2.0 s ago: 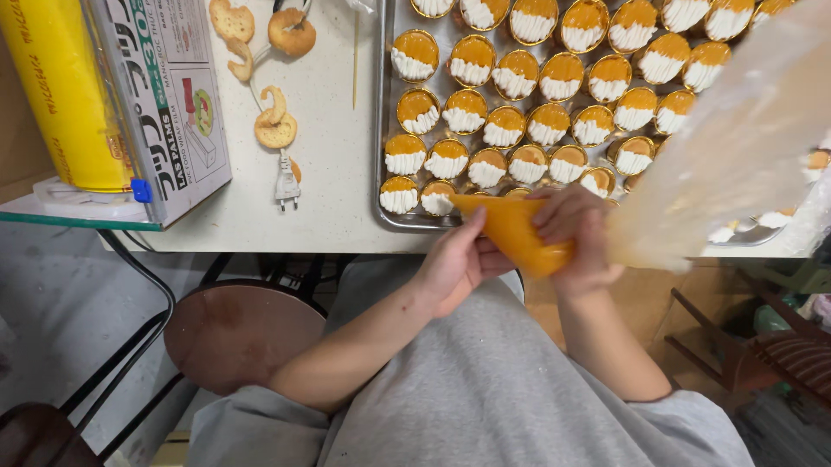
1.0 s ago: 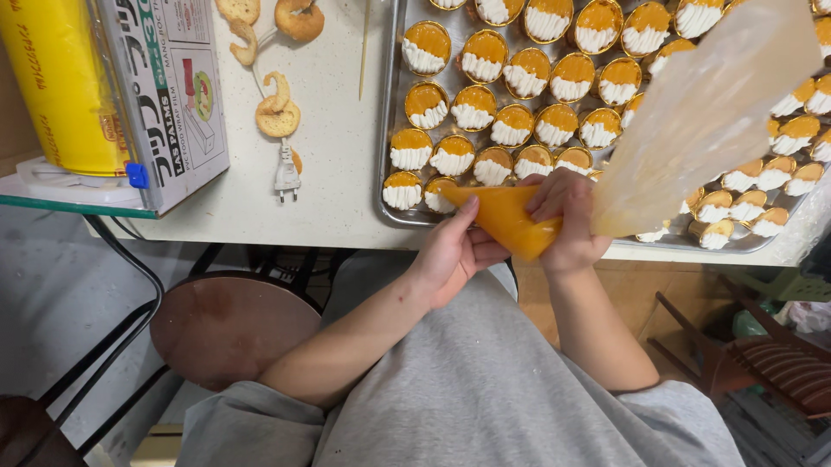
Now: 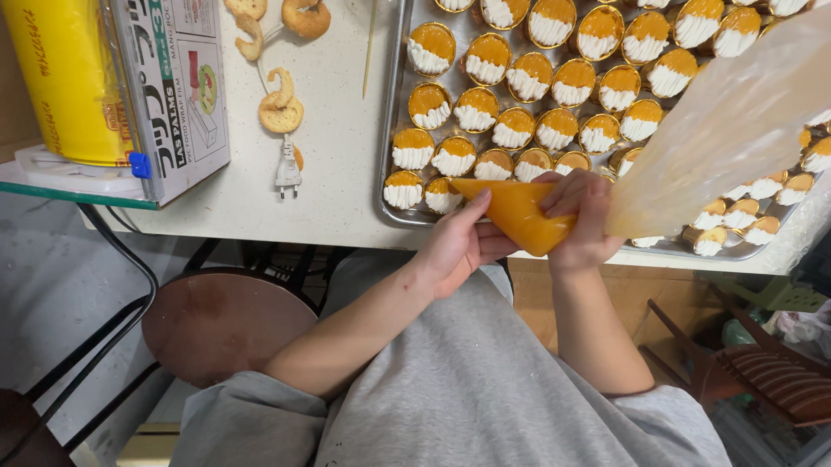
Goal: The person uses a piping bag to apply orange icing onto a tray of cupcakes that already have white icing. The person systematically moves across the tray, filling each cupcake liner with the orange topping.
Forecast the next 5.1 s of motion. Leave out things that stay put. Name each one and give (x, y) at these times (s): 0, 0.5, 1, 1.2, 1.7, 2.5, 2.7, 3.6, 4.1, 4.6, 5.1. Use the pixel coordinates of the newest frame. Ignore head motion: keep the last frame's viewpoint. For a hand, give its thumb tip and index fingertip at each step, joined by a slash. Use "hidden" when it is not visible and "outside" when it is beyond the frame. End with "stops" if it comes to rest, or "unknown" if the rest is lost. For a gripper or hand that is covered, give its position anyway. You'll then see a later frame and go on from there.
clear piping bag with orange icing: (530, 215) (534, 216) (538, 217) (537, 215) (571, 223) (586, 190) (584, 188) (586, 185) (591, 189) (598, 189) (602, 186)
left hand: (481, 191)/(516, 201) (486, 192)/(520, 204) (491, 193)/(526, 204) (492, 193)/(527, 203) (523, 197)/(550, 201) (539, 168)/(568, 175) (533, 167)/(565, 175) (537, 164)/(570, 176) (541, 167)/(574, 178) (548, 168)/(580, 179) (552, 164)/(583, 176)
right hand: (600, 187)/(565, 214) (603, 183)/(570, 211) (607, 179)/(574, 210) (608, 180)/(576, 208) (659, 201)/(613, 230) (677, 156)/(634, 190) (666, 148)/(629, 184) (670, 142)/(634, 179) (674, 146)/(641, 180) (683, 144)/(653, 173) (687, 150)/(656, 177)

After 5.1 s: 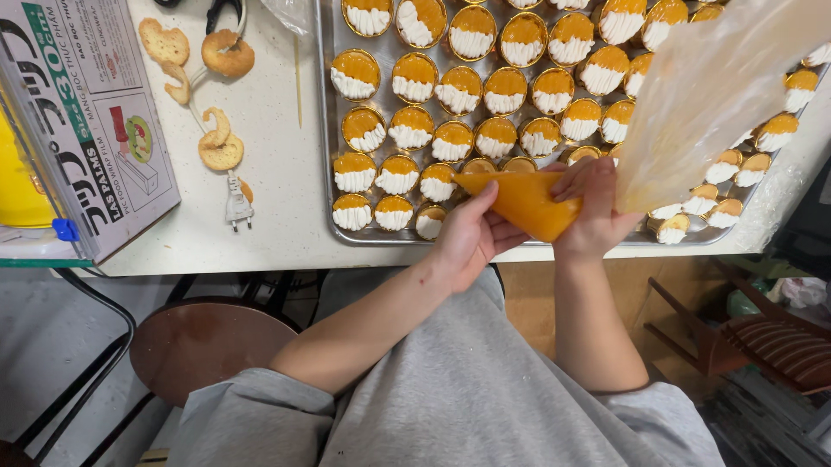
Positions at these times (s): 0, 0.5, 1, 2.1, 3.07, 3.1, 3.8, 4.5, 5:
clear piping bag with orange icing: (535, 202) (538, 200) (550, 230) (511, 251) (516, 247) (517, 247) (518, 253) (520, 254) (526, 256)
left hand: (489, 181)/(524, 189) (490, 180)/(525, 190) (502, 206)/(532, 211) (474, 227)/(501, 228) (478, 225)/(505, 231) (479, 226)/(506, 232) (481, 228)/(507, 237) (484, 230)/(510, 239) (487, 233)/(514, 242)
right hand: (603, 165)/(580, 192) (606, 162)/(589, 183) (620, 205)/(590, 227) (573, 228)/(549, 256) (581, 221)/(558, 241) (581, 221)/(559, 240) (583, 226)/(565, 235) (585, 227)/(571, 231) (593, 230)/(575, 241)

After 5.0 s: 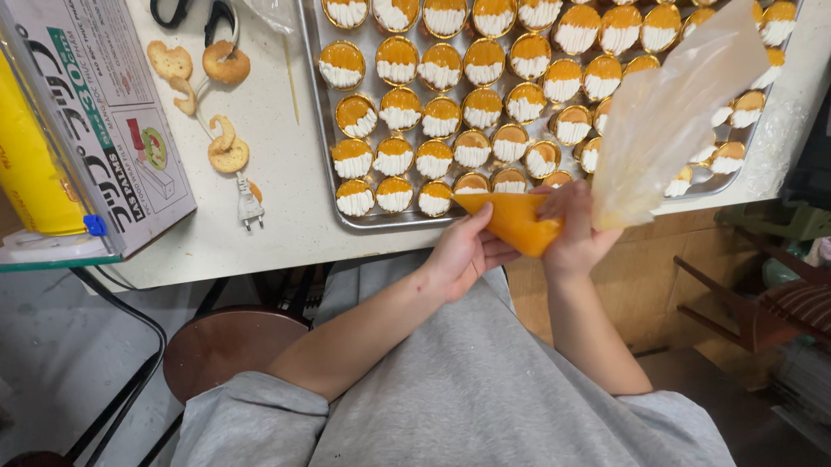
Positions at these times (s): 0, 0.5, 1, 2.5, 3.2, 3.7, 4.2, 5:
clear piping bag with orange icing: (525, 222) (556, 164) (549, 154) (563, 143) (566, 149) (568, 147) (567, 147) (572, 152)
left hand: (485, 205)/(513, 212) (508, 151)/(537, 155) (502, 142)/(536, 150) (514, 134)/(542, 143) (518, 140)/(544, 147) (520, 138)/(544, 148) (520, 137)/(544, 148) (525, 142)/(550, 153)
right hand: (585, 185)/(569, 198) (635, 121)/(602, 151) (620, 98)/(594, 138) (639, 86)/(618, 117) (645, 90)/(623, 118) (647, 94)/(627, 119) (645, 95)/(624, 121) (649, 97)/(633, 120)

